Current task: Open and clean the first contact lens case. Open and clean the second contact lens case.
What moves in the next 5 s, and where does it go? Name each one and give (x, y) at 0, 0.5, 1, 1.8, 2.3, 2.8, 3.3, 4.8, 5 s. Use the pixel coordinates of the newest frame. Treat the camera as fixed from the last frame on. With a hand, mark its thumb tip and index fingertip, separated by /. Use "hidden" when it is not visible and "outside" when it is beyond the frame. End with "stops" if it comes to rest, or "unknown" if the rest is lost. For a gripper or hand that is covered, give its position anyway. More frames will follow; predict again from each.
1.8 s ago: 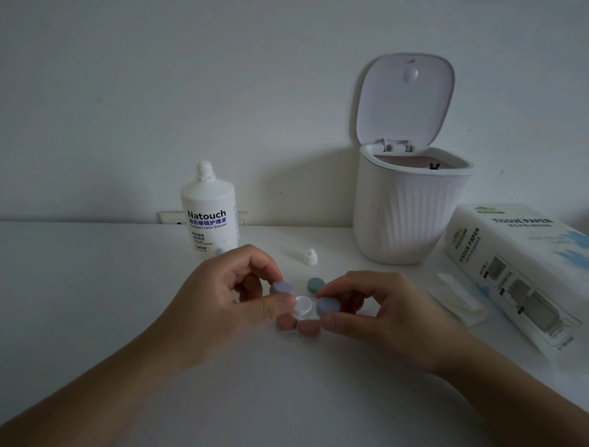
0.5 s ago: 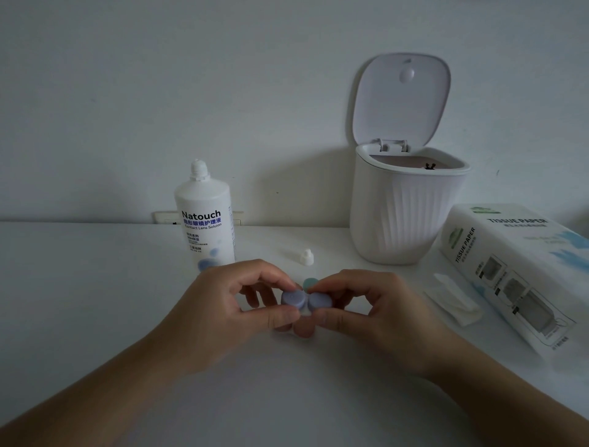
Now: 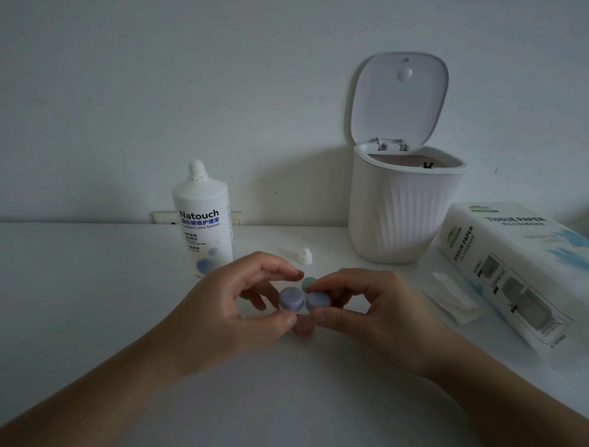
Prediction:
contact lens case with purple lid: (306, 301) (305, 303) (304, 304) (304, 305) (304, 307) (303, 308) (300, 320) (168, 310) (153, 308)
purple lens case cap: (291, 297) (290, 299) (290, 301) (290, 303) (290, 304) (289, 305) (285, 318) (153, 308) (140, 307)
left hand: (293, 319)/(299, 279) (294, 327)/(306, 279) (297, 328)/(305, 279) (292, 324)/(305, 277) (297, 328)/(296, 290) (299, 322)/(295, 305) (294, 335)/(293, 320) (165, 318)/(158, 311) (154, 314)/(143, 315)
right hand: (312, 321)/(303, 291) (311, 322)/(302, 290) (311, 323)/(303, 289) (313, 321)/(302, 291) (312, 325)/(303, 293) (308, 324)/(301, 298) (306, 333)/(296, 304) (300, 329)/(303, 317) (299, 329)/(303, 318)

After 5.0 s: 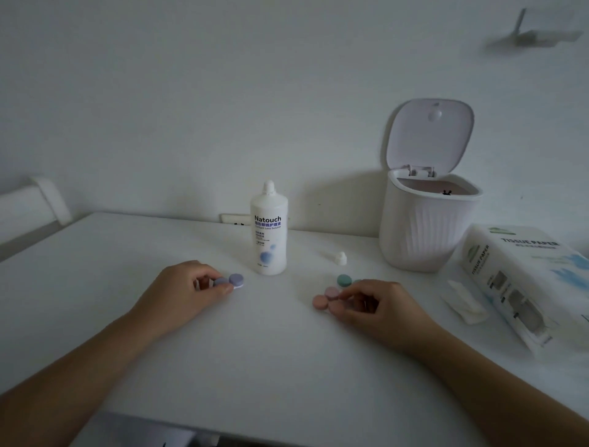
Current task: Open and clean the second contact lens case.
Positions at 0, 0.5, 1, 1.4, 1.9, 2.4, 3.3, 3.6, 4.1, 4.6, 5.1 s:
white contact lens case base: (329, 307) (329, 307) (334, 313) (334, 319) (337, 322) (339, 328) stops
salmon lens case cap: (336, 306) (336, 306) (343, 309) (342, 313) (344, 316) (347, 321) (349, 323) (348, 322) (348, 322) (350, 323) (362, 296)
salmon lens case cap: (320, 301) (320, 301) (326, 306) (326, 313) (328, 317) (330, 322) stops
left hand: (229, 287)/(222, 287) (252, 284)/(241, 278) (335, 314)/(334, 302) (331, 323)/(328, 311) (335, 328)/(329, 316) (337, 335)/(331, 321) stops
right hand: (335, 308)/(338, 302) (337, 312)/(338, 303) (340, 313)/(344, 309) (340, 324)/(342, 308) (339, 323)/(344, 317) (344, 323)/(332, 299) (345, 330)/(342, 317) (346, 329)/(338, 312) (344, 329)/(340, 318) (346, 329)/(344, 325) (355, 302)/(347, 293)

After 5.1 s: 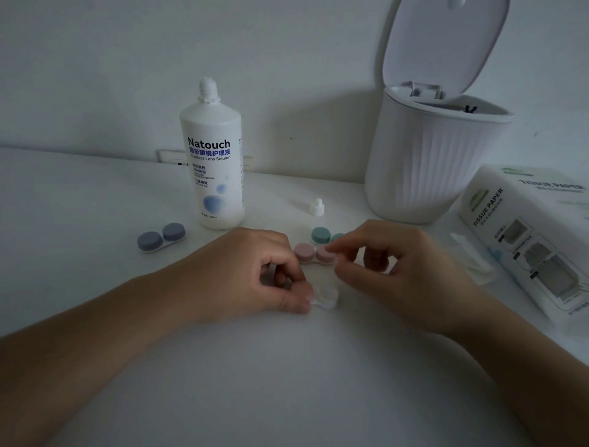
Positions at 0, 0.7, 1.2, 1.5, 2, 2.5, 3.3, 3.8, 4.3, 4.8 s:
salmon lens case cap: (347, 257) (356, 265) hidden hidden hidden hidden hidden hidden hidden hidden
left hand: (312, 308)/(307, 291) (312, 311)/(305, 292) (314, 309)/(305, 291) (310, 311)/(308, 288) (308, 309)/(312, 291) (313, 307)/(311, 293) (308, 303)/(311, 293) (309, 305)/(323, 278) (308, 316)/(312, 287) (305, 313)/(309, 288)
right hand: (336, 265)/(325, 253) (349, 263)/(340, 240) (327, 311)/(323, 282) (326, 309)/(320, 289) (321, 309)/(329, 297) (320, 309)/(331, 298) (322, 310)/(325, 292) (322, 309)/(321, 289) (322, 309)/(325, 292) (322, 310)/(324, 293)

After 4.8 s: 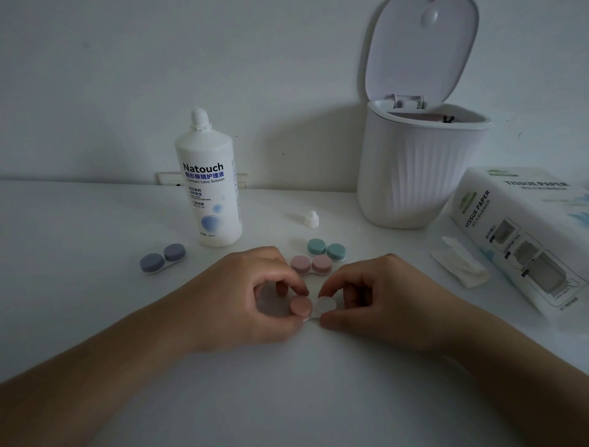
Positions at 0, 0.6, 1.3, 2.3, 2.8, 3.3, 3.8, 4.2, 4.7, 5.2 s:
salmon lens case cap: (300, 306) (300, 306) (300, 305) (275, 265) (260, 271) hidden hidden hidden hidden hidden
folded white tissue: (461, 263) (461, 263) (461, 263) (461, 263) (461, 263) (461, 263) (461, 263) (461, 263) (461, 263) (448, 255)
left hand: (303, 324)/(306, 300) (304, 327)/(295, 292) (305, 315)/(312, 301) (300, 283)/(282, 263) (277, 281)/(265, 259) (304, 326)/(303, 287) (310, 325)/(306, 304) stops
right hand: (320, 320)/(321, 303) (321, 319)/(322, 304) (321, 319)/(319, 300) (321, 318)/(321, 302) (321, 319)/(321, 301) (322, 316)/(319, 300) (320, 320)/(317, 298) (398, 222)/(388, 215) (469, 266)/(463, 265) (458, 249)/(452, 240)

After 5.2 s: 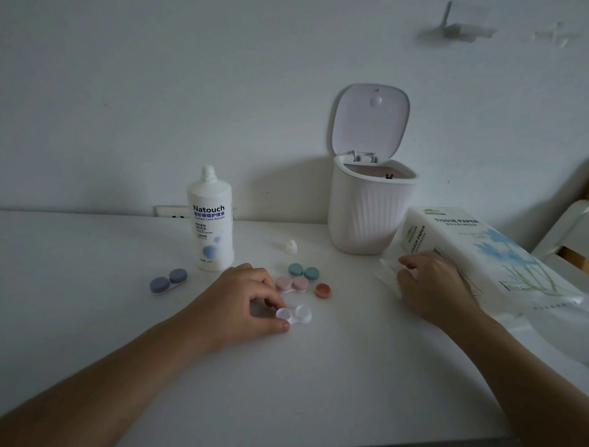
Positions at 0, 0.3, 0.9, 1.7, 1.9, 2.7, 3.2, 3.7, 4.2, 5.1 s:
white contact lens case base: (294, 315) (294, 315) (294, 316) (294, 306) (294, 295) (337, 173) (360, 157) (380, 155) (367, 171) (336, 209)
folded white tissue: (391, 274) (391, 290) (379, 282) (380, 281) (379, 265) (416, 255) (430, 254) (428, 256) (427, 257) (412, 253)
left hand: (291, 327)/(285, 314) (291, 325)/(285, 315) (290, 326)/(285, 314) (290, 316)/(286, 305) (288, 307)/(287, 295) (336, 176)/(327, 176) (358, 161)/(358, 149) (358, 143)/(363, 156) (353, 140)/(355, 158) (331, 218)/(329, 209)
right hand: (402, 270)/(399, 263) (398, 289)/(394, 270) (388, 291)/(379, 281) (375, 286)/(382, 288) (375, 275)/(385, 278) (385, 265)/(385, 268) (382, 263)/(384, 262) (382, 263)/(384, 268) stops

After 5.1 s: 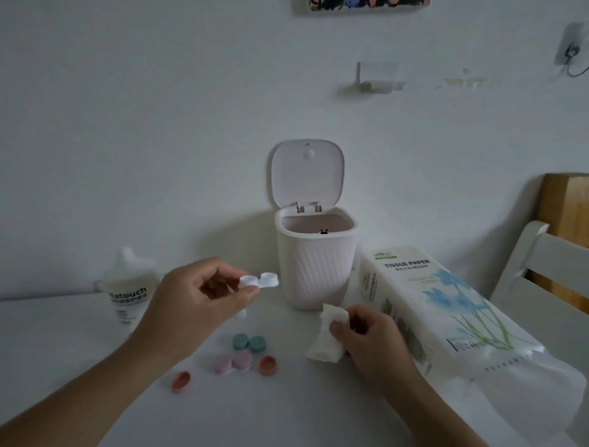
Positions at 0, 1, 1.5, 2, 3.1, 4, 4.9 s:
white contact lens case base: (259, 281) (225, 336) (222, 348) (228, 361) (221, 356) (213, 351) (232, 354)
folded white tissue: (329, 334) (243, 336) (243, 357) (246, 355) (243, 358) (254, 325) (253, 346)
left hand: (254, 292)/(251, 283) (224, 348)/(221, 323) (218, 360)/(222, 336) (238, 378)/(219, 361) (237, 366)/(222, 351) (210, 350)/(225, 313) (233, 377)/(233, 349)
right hand: (332, 325)/(332, 330) (259, 312)/(238, 330) (239, 352)/(244, 342) (242, 340)/(237, 365) (240, 347)/(238, 370) (259, 316)/(249, 317) (248, 333)/(244, 347)

